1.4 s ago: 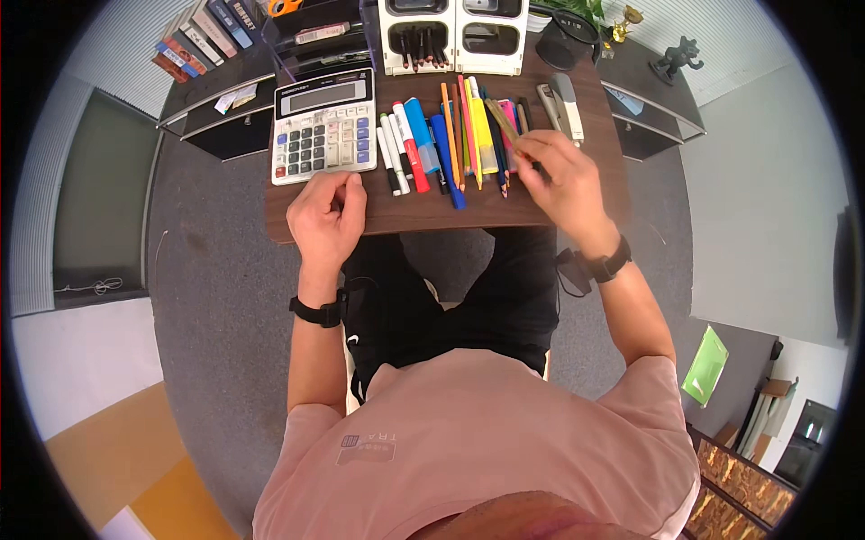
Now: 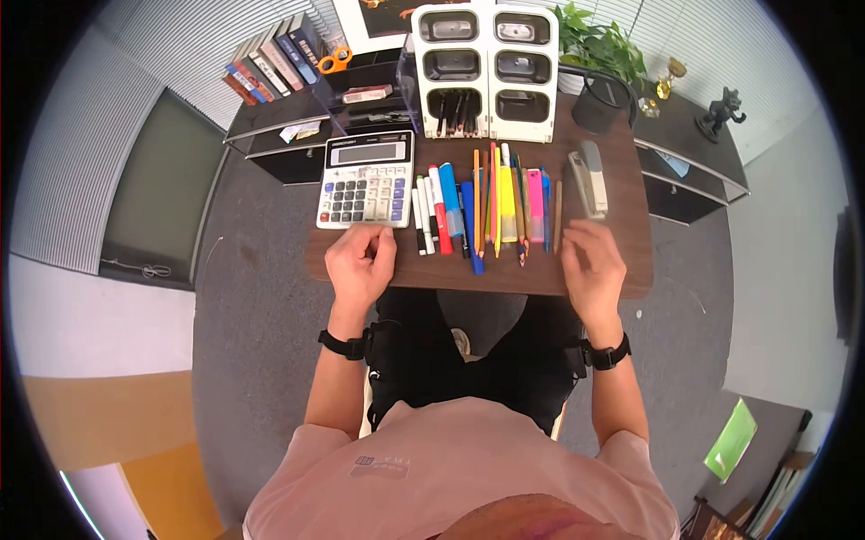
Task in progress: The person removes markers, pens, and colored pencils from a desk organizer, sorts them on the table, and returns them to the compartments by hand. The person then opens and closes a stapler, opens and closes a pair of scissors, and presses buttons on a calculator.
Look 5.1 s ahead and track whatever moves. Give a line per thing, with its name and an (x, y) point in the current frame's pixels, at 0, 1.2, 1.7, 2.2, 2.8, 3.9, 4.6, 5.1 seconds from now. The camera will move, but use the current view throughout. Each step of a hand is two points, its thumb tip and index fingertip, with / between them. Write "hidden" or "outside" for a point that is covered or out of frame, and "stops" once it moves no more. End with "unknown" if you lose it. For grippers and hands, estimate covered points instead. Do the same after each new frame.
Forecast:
left hand: (385, 230)/(383, 232) (393, 182)/(391, 150) (432, 148)/(435, 103) (447, 138)/(451, 99) (435, 148)/(444, 109) (460, 129)/(458, 113) (454, 127)/(452, 116) (443, 130)/(443, 118)

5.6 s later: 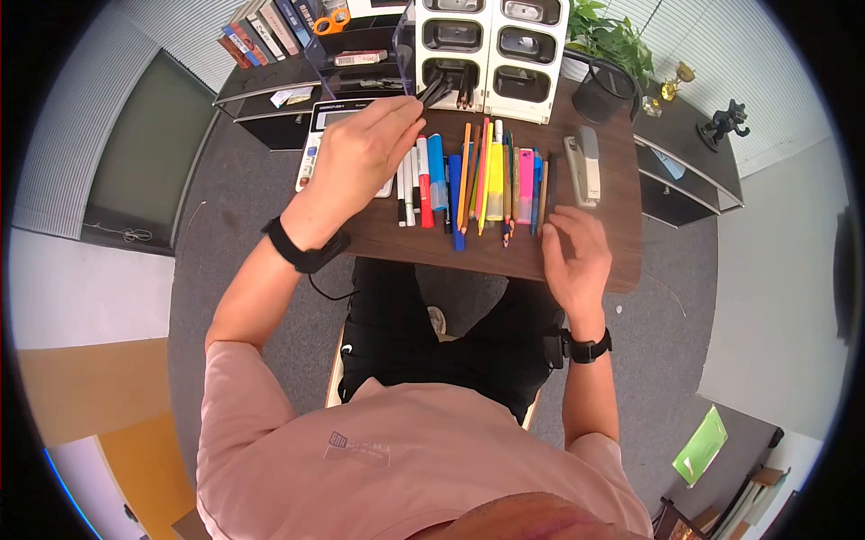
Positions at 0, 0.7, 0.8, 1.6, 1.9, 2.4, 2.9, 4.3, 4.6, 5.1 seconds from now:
bunch of black pencils: (427, 96) (448, 162) (449, 170) (455, 192) stops
left hand: (417, 127)/(418, 107) (436, 204)/(442, 183) (440, 211)/(445, 190) (467, 268)/(466, 206) (460, 268)/(456, 206) (461, 259)/(452, 193) (378, 210)/(374, 199) (376, 205)/(371, 210) stops

